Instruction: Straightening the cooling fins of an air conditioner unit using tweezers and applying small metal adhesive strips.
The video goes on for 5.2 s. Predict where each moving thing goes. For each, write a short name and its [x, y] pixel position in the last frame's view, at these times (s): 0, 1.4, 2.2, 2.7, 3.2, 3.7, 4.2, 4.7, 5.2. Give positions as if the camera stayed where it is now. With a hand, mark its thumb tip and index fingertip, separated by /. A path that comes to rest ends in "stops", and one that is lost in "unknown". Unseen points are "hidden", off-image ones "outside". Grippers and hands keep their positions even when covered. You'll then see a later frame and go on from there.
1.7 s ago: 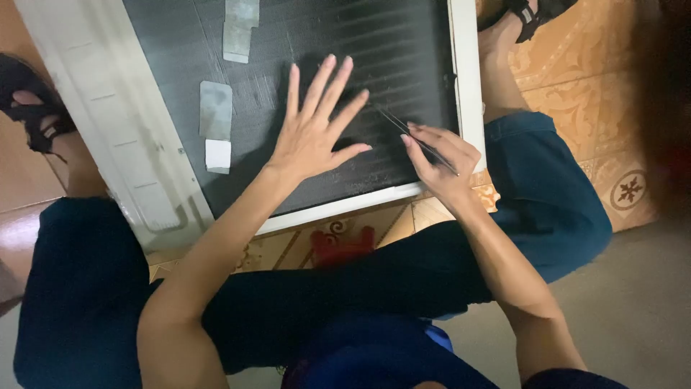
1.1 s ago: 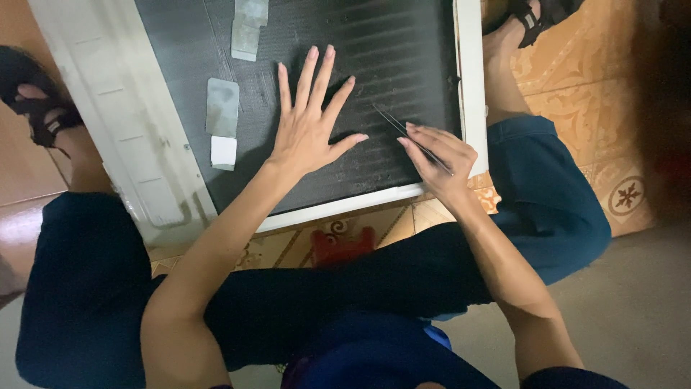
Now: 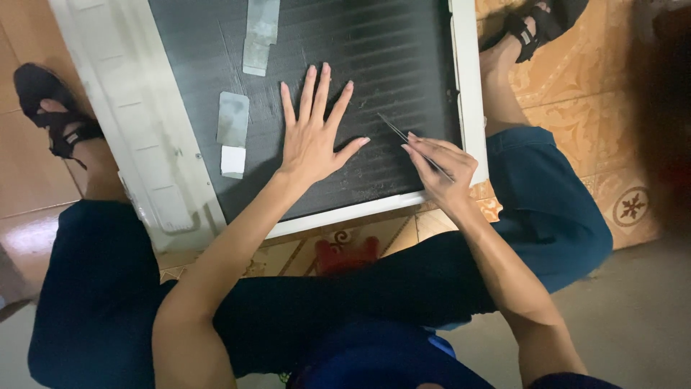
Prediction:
metal tweezers: [417, 148] [444, 132] [422, 141] [420, 140] [419, 143] [415, 143] [408, 143] stops
left hand: [367, 138]/[349, 82] [383, 110]/[370, 111] [273, 184]/[276, 188] [278, 185]/[277, 191] [276, 183]/[280, 185] [275, 180]/[279, 185] [273, 179]/[281, 180] stops
right hand: [408, 152]/[410, 141] [436, 132]/[441, 123] [412, 141]/[418, 136] [411, 139]/[415, 136] [411, 142]/[411, 143] [409, 144]/[408, 147] [406, 145]/[404, 149] [404, 145]/[400, 150] [400, 145]/[397, 146]

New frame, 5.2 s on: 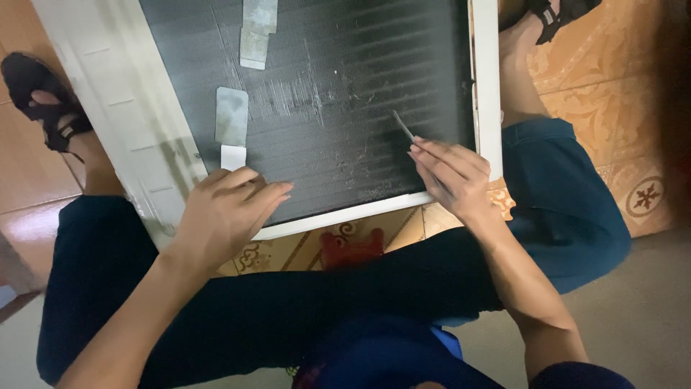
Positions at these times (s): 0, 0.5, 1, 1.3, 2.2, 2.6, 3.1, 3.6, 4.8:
metal tweezers: [419, 148] [417, 148] [415, 150] [420, 144] [439, 148] [440, 148] [442, 149] [452, 140] [478, 138]
left hand: [277, 186]/[286, 189] [278, 188]/[285, 191] [280, 188]/[289, 191] [280, 189]/[290, 191] [290, 194]/[288, 198] [291, 195]/[289, 198] [290, 195]/[287, 199] [290, 197]/[282, 200] [413, 162]/[414, 114]
right hand: [416, 151]/[413, 153] [411, 152]/[408, 153] [411, 155]/[406, 156] [418, 152]/[411, 152] [428, 142]/[432, 142] [428, 142]/[432, 141] [430, 142]/[432, 143] [442, 135]/[445, 133] [463, 132]/[472, 130]

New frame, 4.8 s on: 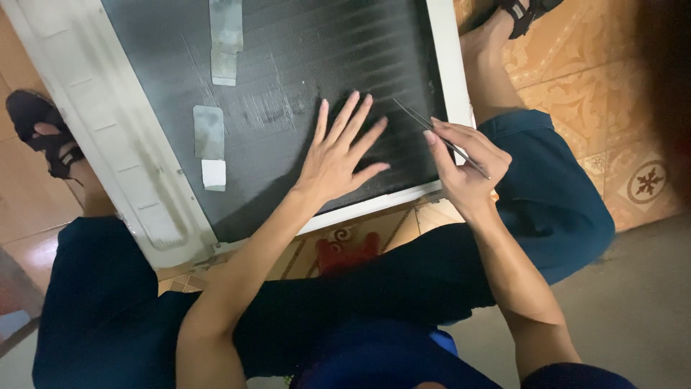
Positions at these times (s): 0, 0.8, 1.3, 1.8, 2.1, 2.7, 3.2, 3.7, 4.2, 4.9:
metal tweezers: [442, 137] [446, 136] [448, 134] [450, 132] [450, 132] [445, 133] [444, 133] [444, 135] [445, 136] [419, 161]
left hand: [390, 165]/[386, 119] [372, 184]/[384, 126] [373, 164]/[375, 111] [369, 155]/[364, 97] [367, 152]/[364, 102] [376, 152]/[380, 101] [365, 128]/[363, 109] [371, 107]/[357, 107] [347, 110]/[345, 106] [283, 181]/[269, 182]
right hand: [427, 132]/[435, 130] [430, 131]/[440, 125] [434, 124]/[442, 122] [435, 124]/[441, 122] [435, 124]/[441, 121] [431, 126]/[438, 123] [430, 126]/[436, 124] [430, 132]/[436, 123] [429, 128]/[435, 124] [405, 153]/[410, 154]

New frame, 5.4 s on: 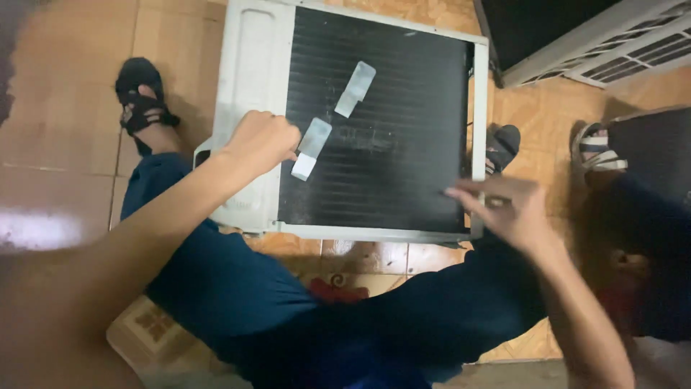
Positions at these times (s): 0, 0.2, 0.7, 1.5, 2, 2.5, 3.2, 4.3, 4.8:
metal tweezers: [475, 198] [459, 115] [417, 135] [416, 113] stops
left hand: [293, 154]/[281, 150] [295, 139]/[284, 140] [302, 145]/[300, 124] [281, 131]/[275, 109] [286, 136]/[280, 112] stops
right hand: [455, 191]/[460, 186] [439, 109]/[441, 112] [421, 148]/[413, 138] [413, 117]/[406, 109] [417, 114]/[409, 108] [415, 112]/[411, 110] [413, 111]/[406, 111] [413, 111]/[409, 110] [412, 112]/[413, 117]

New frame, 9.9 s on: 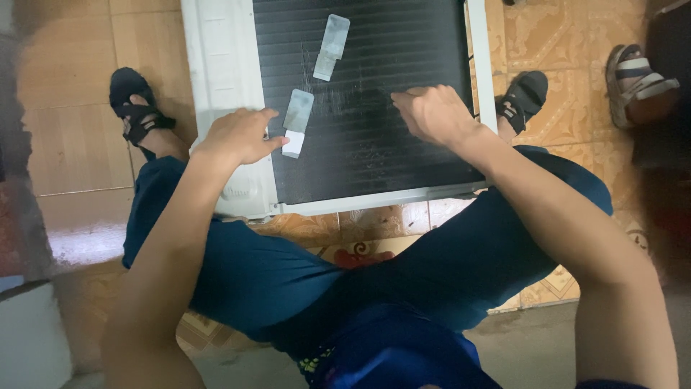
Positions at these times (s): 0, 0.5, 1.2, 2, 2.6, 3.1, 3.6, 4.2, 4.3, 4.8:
metal tweezers: [401, 102] [400, 99] [399, 100] [400, 101] [400, 100] [402, 96] [376, 104] [365, 137] [365, 137] [364, 132]
left hand: [279, 137]/[271, 115] [278, 137]/[271, 115] [280, 137]/[271, 114] [279, 138]/[271, 115] [279, 136]/[270, 113] [278, 137]/[270, 113] [298, 123]/[302, 93] [320, 132]/[325, 115] [321, 128]/[326, 115] [308, 107]/[313, 113]
right hand: [400, 99]/[408, 112] [403, 99]/[399, 100] [400, 100]/[403, 107] [399, 99]/[407, 111] [403, 98]/[404, 105] [404, 94]/[399, 93] [397, 116]/[384, 110] [382, 143]/[367, 140] [381, 143]/[366, 140] [382, 137]/[373, 135]

